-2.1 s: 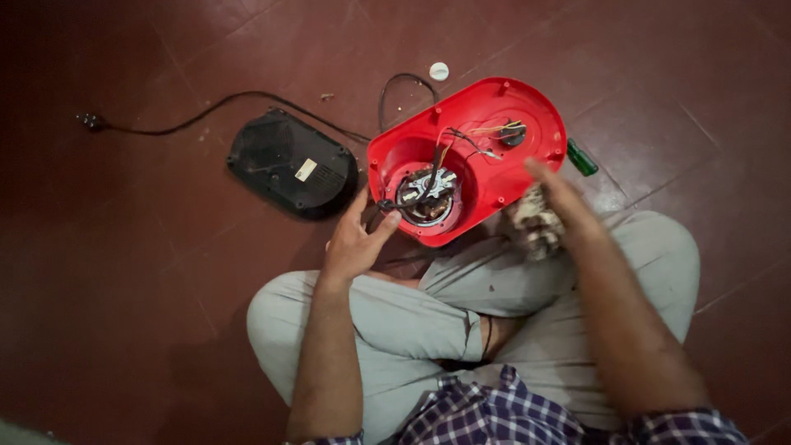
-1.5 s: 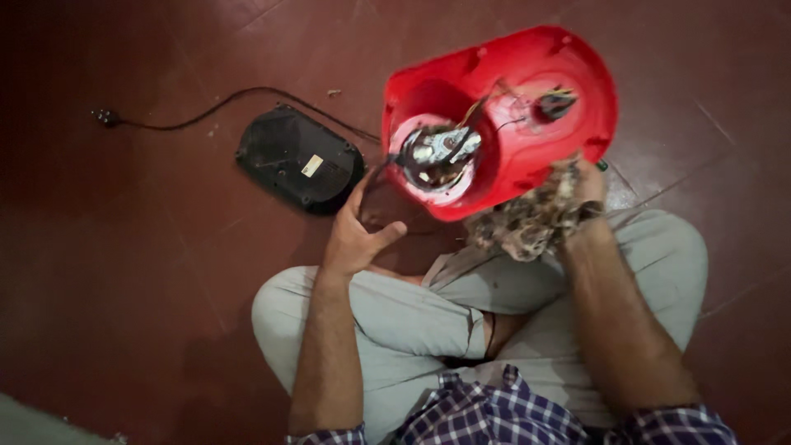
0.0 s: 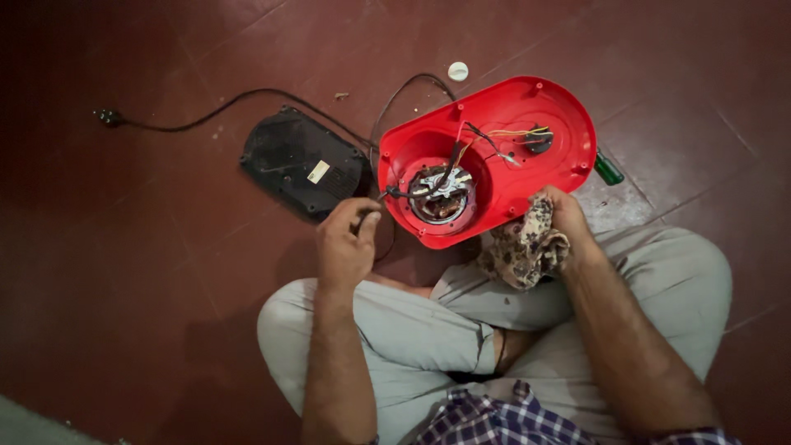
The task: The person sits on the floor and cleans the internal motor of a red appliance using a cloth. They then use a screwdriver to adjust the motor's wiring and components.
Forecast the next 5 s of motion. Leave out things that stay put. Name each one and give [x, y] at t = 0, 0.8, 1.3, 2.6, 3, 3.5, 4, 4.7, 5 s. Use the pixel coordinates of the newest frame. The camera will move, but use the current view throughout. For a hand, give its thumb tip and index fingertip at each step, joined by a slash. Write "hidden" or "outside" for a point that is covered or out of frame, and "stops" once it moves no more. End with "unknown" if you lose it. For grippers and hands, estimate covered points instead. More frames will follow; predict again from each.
patterned cleaning cloth: [525, 245] [544, 271] [523, 235] [551, 209] [549, 202] stops
black power cord: [334, 121] [342, 111] [349, 113] [342, 119] [334, 118] [335, 120] [335, 121] stops
left hand: [377, 212]/[374, 201] [428, 198]/[432, 192] [425, 203]/[431, 204] [433, 215]/[423, 216] stops
right hand: [536, 193]/[525, 199] [523, 226]/[544, 253] [483, 193]/[469, 171] [463, 205]/[471, 192] [450, 196]/[454, 187] [460, 182]/[469, 191] [456, 205]/[456, 191] [453, 191]/[459, 191] [458, 197]/[457, 193]

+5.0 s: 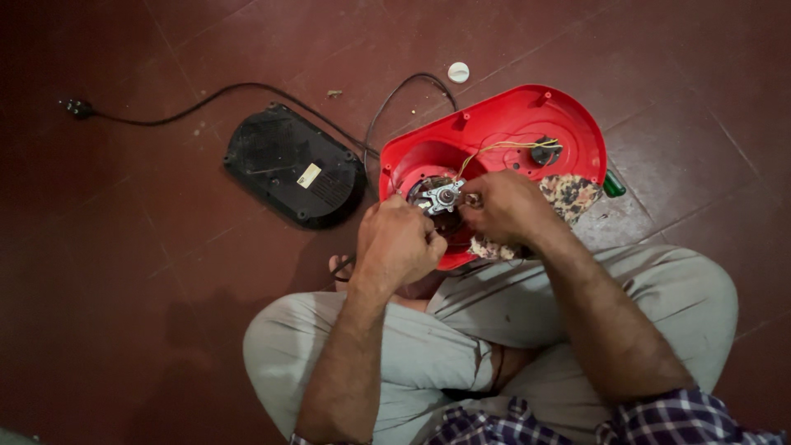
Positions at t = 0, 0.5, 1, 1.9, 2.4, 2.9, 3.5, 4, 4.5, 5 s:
red appliance housing with motor: [492, 166] [496, 175] [488, 183] [498, 191] [496, 194] [498, 196] [485, 200] stops
patterned cleaning cloth: [556, 206] [562, 304] [511, 244] [525, 275] stops
green-handled screwdriver: [612, 184] [612, 184] [612, 184] [612, 184] [650, 174] [723, 155] [476, 230] [476, 224] [467, 224] [468, 221]
black power cord: [331, 124] [340, 121] [334, 134] [343, 155] stops
left hand: [437, 238]/[428, 237] [436, 234]/[433, 233] [446, 217]/[446, 217] [439, 221]/[454, 222] [445, 221]/[462, 200] [445, 228]/[456, 216] [443, 221]/[458, 214] [448, 222]/[457, 216] [449, 222]/[460, 217] [450, 229]/[456, 230]
right hand: [464, 211]/[462, 205] [519, 276]/[521, 273] [504, 283]/[473, 270] [663, 170]/[662, 164] [602, 200]/[620, 207] [764, 178]/[771, 177] [494, 210]/[495, 213] [490, 201]/[494, 209] [464, 205]/[468, 187] [467, 197]/[478, 192]

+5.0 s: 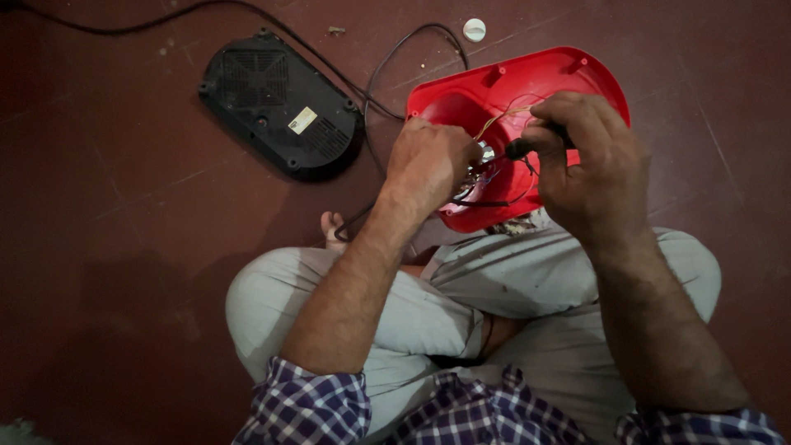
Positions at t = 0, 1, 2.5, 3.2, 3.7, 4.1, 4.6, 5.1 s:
green-handled screwdriver: [517, 150] [521, 147] [511, 147] [497, 156] [524, 142] [509, 159] [491, 177] [504, 160]
left hand: [467, 163]/[471, 165] [463, 164]/[458, 165] [456, 166]/[453, 166] [456, 169]/[451, 171] [458, 161]/[456, 161] [459, 168]/[454, 168] [455, 164]/[452, 165] [461, 179]/[456, 171]
right hand: [527, 121]/[540, 117] [533, 120]/[546, 118] [544, 106]/[535, 115] [560, 85]/[543, 135] [593, 87]/[561, 104] [576, 99]/[545, 140] [527, 133]/[529, 178] [568, 112]/[549, 136]

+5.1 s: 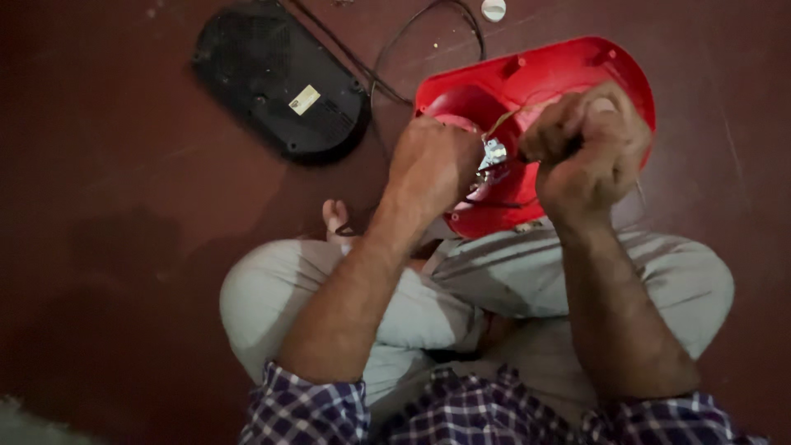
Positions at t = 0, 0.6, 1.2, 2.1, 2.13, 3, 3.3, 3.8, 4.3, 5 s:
red appliance housing with motor: [530, 131] [533, 133] [532, 138] [524, 135] [524, 133] [523, 115] [518, 115] [506, 104] [517, 129] [545, 134]
green-handled screwdriver: [523, 157] [492, 179] [539, 146] [529, 159] [528, 159] [525, 149] [526, 157] [486, 148] [660, 176] [614, 181]
left hand: [474, 173]/[470, 164] [470, 168]/[467, 170] [470, 139]/[482, 124] [447, 108]/[431, 76] [448, 114]/[429, 73] [449, 167]/[408, 70] [435, 176]/[407, 69] [433, 173]/[401, 57] [437, 168]/[401, 73] [431, 168]/[401, 68]
right hand: [602, 111]/[577, 137] [539, 142]/[530, 167] [597, 92]/[567, 117] [621, 121]/[590, 147] [623, 122]/[591, 146] [636, 121]/[581, 143] [631, 127]/[600, 162] [571, 160]/[554, 191] [729, 195]/[749, 215] [738, 195]/[712, 206]

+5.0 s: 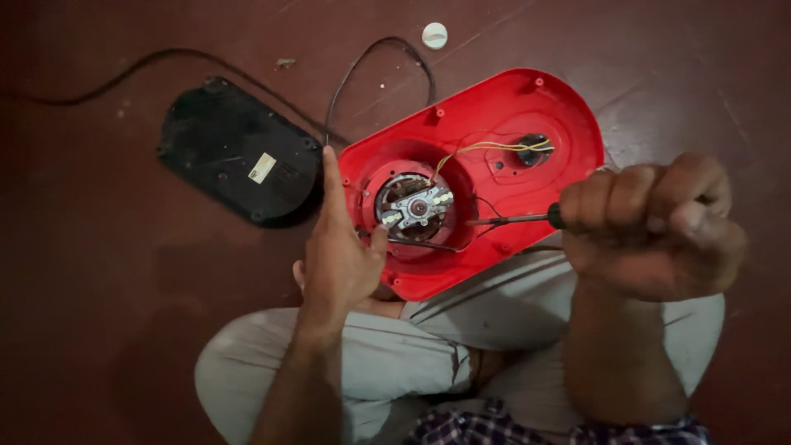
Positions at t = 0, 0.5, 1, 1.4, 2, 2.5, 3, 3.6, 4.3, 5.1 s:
red appliance housing with motor: [470, 180] [471, 177] [478, 173] [488, 165] stops
green-handled screwdriver: [554, 216] [548, 213] [535, 198] [545, 223] outside [471, 225] [450, 217] [400, 203] [428, 206] [438, 231]
left hand: [383, 228]/[319, 149] [385, 224]/[322, 144] [390, 208]/[339, 138] [440, 230]/[442, 201] [522, 302]/[512, 336] [377, 213]/[370, 207] [378, 218]/[369, 213] [366, 205]/[358, 201] [322, 242]/[335, 221] [403, 249]/[399, 250]
right hand: [690, 214]/[672, 225] [670, 209]/[658, 221] [637, 187]/[621, 195] [679, 216]/[648, 226] outside [580, 224]/[590, 202] [539, 215]/[554, 205] [445, 209]/[452, 192] [483, 201]/[492, 178] [459, 238]/[462, 209]

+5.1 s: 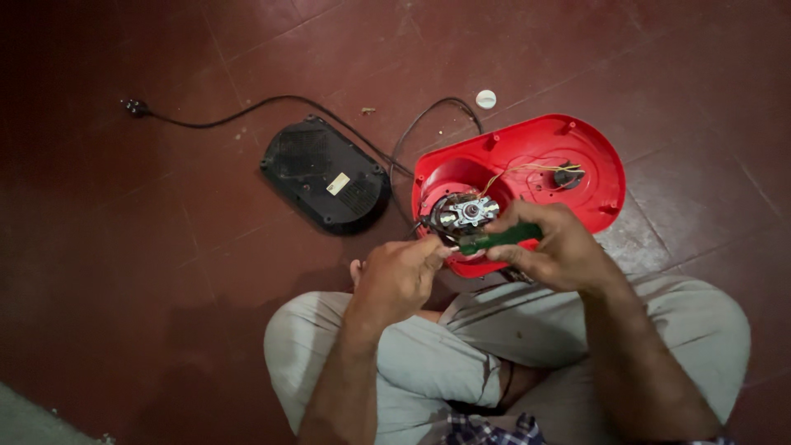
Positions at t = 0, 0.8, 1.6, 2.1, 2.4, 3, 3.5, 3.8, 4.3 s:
red appliance housing with motor: [517, 192] [514, 195] [509, 198] [508, 199] [504, 197] [500, 201] stops
green-handled screwdriver: [476, 242] [520, 214] [514, 216] [496, 215] [478, 220] stops
left hand: [448, 249]/[442, 254] [462, 251]/[462, 243] [461, 256]/[460, 245] [461, 262]/[458, 243] [463, 263]/[458, 245] [462, 263]/[457, 253] [463, 265]/[456, 252] [462, 265]/[457, 251] [461, 262]/[460, 244]
right hand: [492, 253]/[496, 229] [513, 212]/[527, 197] [504, 218]/[508, 206] [541, 168]/[538, 205] [502, 163]/[508, 200] [523, 178]/[521, 212] [531, 176]/[521, 212] [530, 185]/[517, 214] [541, 192]/[529, 224]

